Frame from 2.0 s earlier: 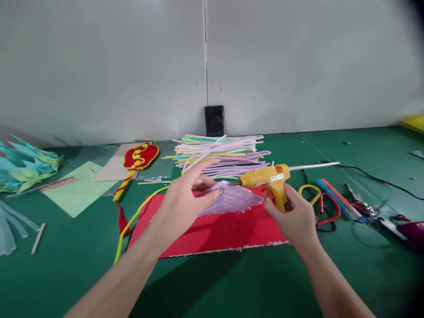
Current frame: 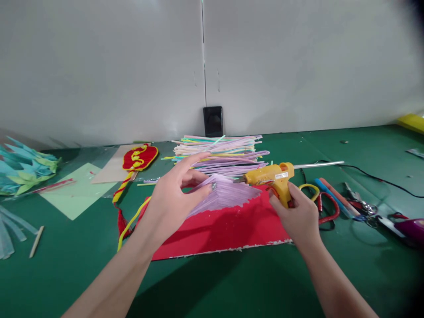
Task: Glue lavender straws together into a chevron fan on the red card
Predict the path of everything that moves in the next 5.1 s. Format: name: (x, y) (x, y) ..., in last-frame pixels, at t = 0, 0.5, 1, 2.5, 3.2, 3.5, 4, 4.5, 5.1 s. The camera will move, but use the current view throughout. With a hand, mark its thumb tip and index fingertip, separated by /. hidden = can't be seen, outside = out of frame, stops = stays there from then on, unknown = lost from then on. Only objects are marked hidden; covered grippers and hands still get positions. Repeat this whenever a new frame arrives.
lavender chevron fan of straws: (217, 193) (213, 191) (209, 188) (200, 185) (196, 183) (196, 183) (194, 181) (205, 199) (213, 204)
yellow hot glue gun: (276, 176) (277, 175) (279, 174) (281, 173) (282, 173) (282, 173) (281, 172) (265, 184) (266, 184)
left hand: (208, 186)/(209, 155) (204, 183)/(204, 152) (200, 179)/(199, 148) (193, 175)/(189, 142) (189, 170)/(181, 138) (189, 171)/(181, 138) (186, 169)/(178, 137) (200, 183)/(196, 147) (210, 189)/(205, 157)
right hand: (271, 194)/(280, 200) (271, 193)/(278, 197) (273, 192)/(280, 196) (276, 190)/(282, 194) (278, 190)/(285, 198) (277, 190)/(284, 197) (275, 189)/(281, 192) (275, 187)/(274, 184) (261, 199)/(257, 203)

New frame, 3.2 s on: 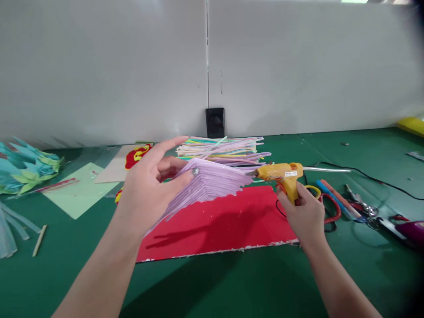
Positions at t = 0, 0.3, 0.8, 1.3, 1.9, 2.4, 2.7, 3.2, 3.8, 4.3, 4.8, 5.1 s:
lavender chevron fan of straws: (201, 183) (200, 183) (199, 181) (209, 199) (217, 204) (215, 197) (215, 196) (213, 196) (212, 201) stops
yellow hot glue gun: (284, 174) (284, 174) (283, 173) (267, 185) stops
left hand: (194, 170)/(186, 139) (194, 171)/(186, 139) (191, 169)/(183, 137) (204, 182)/(200, 148) (214, 189)/(209, 157) (210, 184)/(206, 156) (210, 184)/(206, 156) (208, 181)/(208, 164) (207, 180)/(207, 180) (208, 178)/(207, 177) (211, 181)/(210, 179) (210, 182)/(209, 179)
right hand: (280, 191)/(287, 199) (279, 190)/(286, 197) (277, 190)/(283, 193) (277, 187)/(276, 185) (263, 199)/(259, 204) (264, 198)/(260, 201) (263, 198)/(258, 200) (257, 201)/(254, 200) (254, 202)/(251, 202) stops

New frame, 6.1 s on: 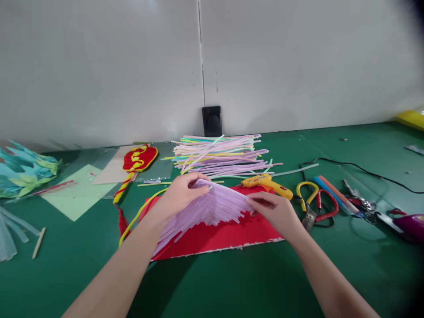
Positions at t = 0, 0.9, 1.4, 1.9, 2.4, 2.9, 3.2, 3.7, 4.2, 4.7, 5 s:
lavender chevron fan of straws: (211, 204) (210, 208) (210, 208) (208, 209) (206, 210) (206, 212) (209, 206) stops
left hand: (209, 187)/(210, 184) (211, 192)/(216, 188) (211, 191)/(215, 189) (212, 194)/(217, 186) (213, 186)/(214, 187) (224, 195)/(223, 193) (231, 206)/(224, 198) (236, 215)/(236, 206) (237, 218)/(241, 211) (236, 218)/(238, 212) (230, 214)/(235, 209)
right hand: (248, 202)/(245, 200) (245, 204)/(243, 202) (244, 204)/(242, 203) (244, 204)/(241, 202) (242, 205)/(239, 205) stops

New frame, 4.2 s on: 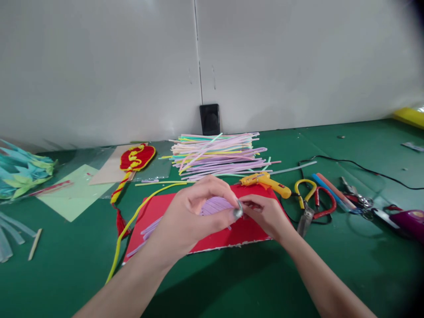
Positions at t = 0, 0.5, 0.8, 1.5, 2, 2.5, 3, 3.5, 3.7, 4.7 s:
lavender chevron fan of straws: (209, 207) (210, 208) (210, 206) (201, 209) (200, 208) (201, 208) (201, 209) (196, 207) (196, 209) (200, 209)
left hand: (234, 216)/(238, 209) (234, 217)/(235, 211) (227, 212)/(232, 207) (186, 177)/(179, 179) (177, 165)/(182, 168) (182, 172)/(172, 167) (186, 177)/(185, 176) (238, 227)/(245, 231) (236, 236)/(243, 239) (184, 207)/(185, 196)

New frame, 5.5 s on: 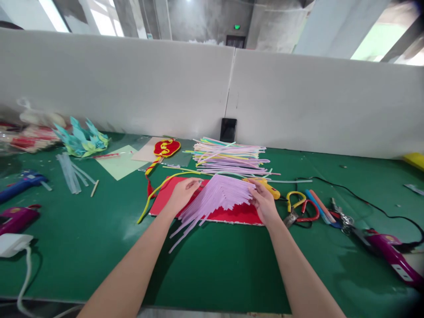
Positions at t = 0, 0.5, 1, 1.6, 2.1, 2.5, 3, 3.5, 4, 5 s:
lavender chevron fan of straws: (216, 193) (216, 199) (213, 198) (215, 200) (216, 203) (217, 203) (216, 202) (216, 202) stops
left hand: (199, 183)/(203, 183) (208, 186)/(211, 192) (205, 184)/(205, 188) (208, 184)/(208, 188) (211, 187)/(211, 186) (212, 189)/(211, 187) (211, 188)/(212, 186) (205, 180)/(209, 185) (210, 185)/(209, 187) (208, 186)/(209, 187)
right hand: (250, 188)/(248, 180) (246, 189)/(245, 184) (242, 190)/(241, 186) (241, 189)/(238, 189) (238, 191)/(239, 192) (240, 189)/(239, 192) (238, 189)/(240, 197) (240, 187)/(240, 195) (241, 186)/(240, 193) (241, 187)/(239, 188)

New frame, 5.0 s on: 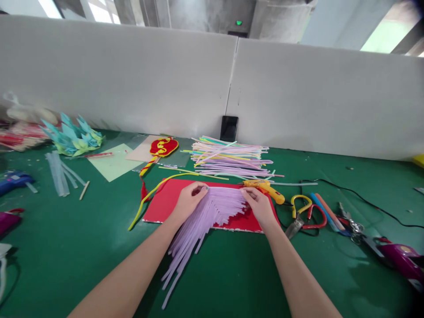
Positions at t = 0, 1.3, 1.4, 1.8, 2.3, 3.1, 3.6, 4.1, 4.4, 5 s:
lavender chevron fan of straws: (215, 203) (215, 201) (214, 201) (213, 201) (213, 204) (213, 203) (213, 204) (213, 206) (213, 204) (219, 195)
left hand: (206, 189)/(208, 190) (205, 189)/(205, 191) (205, 189)/(205, 191) (199, 185)/(204, 189) (205, 189)/(204, 191) (201, 185)/(202, 190) (201, 185)/(205, 186) (203, 187)/(204, 188) (200, 184)/(199, 189) (178, 176)/(182, 178)
right hand: (242, 191)/(240, 191) (245, 190)/(243, 191) (244, 190)/(243, 191) (245, 190)/(243, 191) (242, 191)/(241, 192) (244, 190)/(243, 191) (243, 191)/(242, 192) (242, 191)/(241, 193) (244, 190)/(244, 191) (255, 187)/(253, 187)

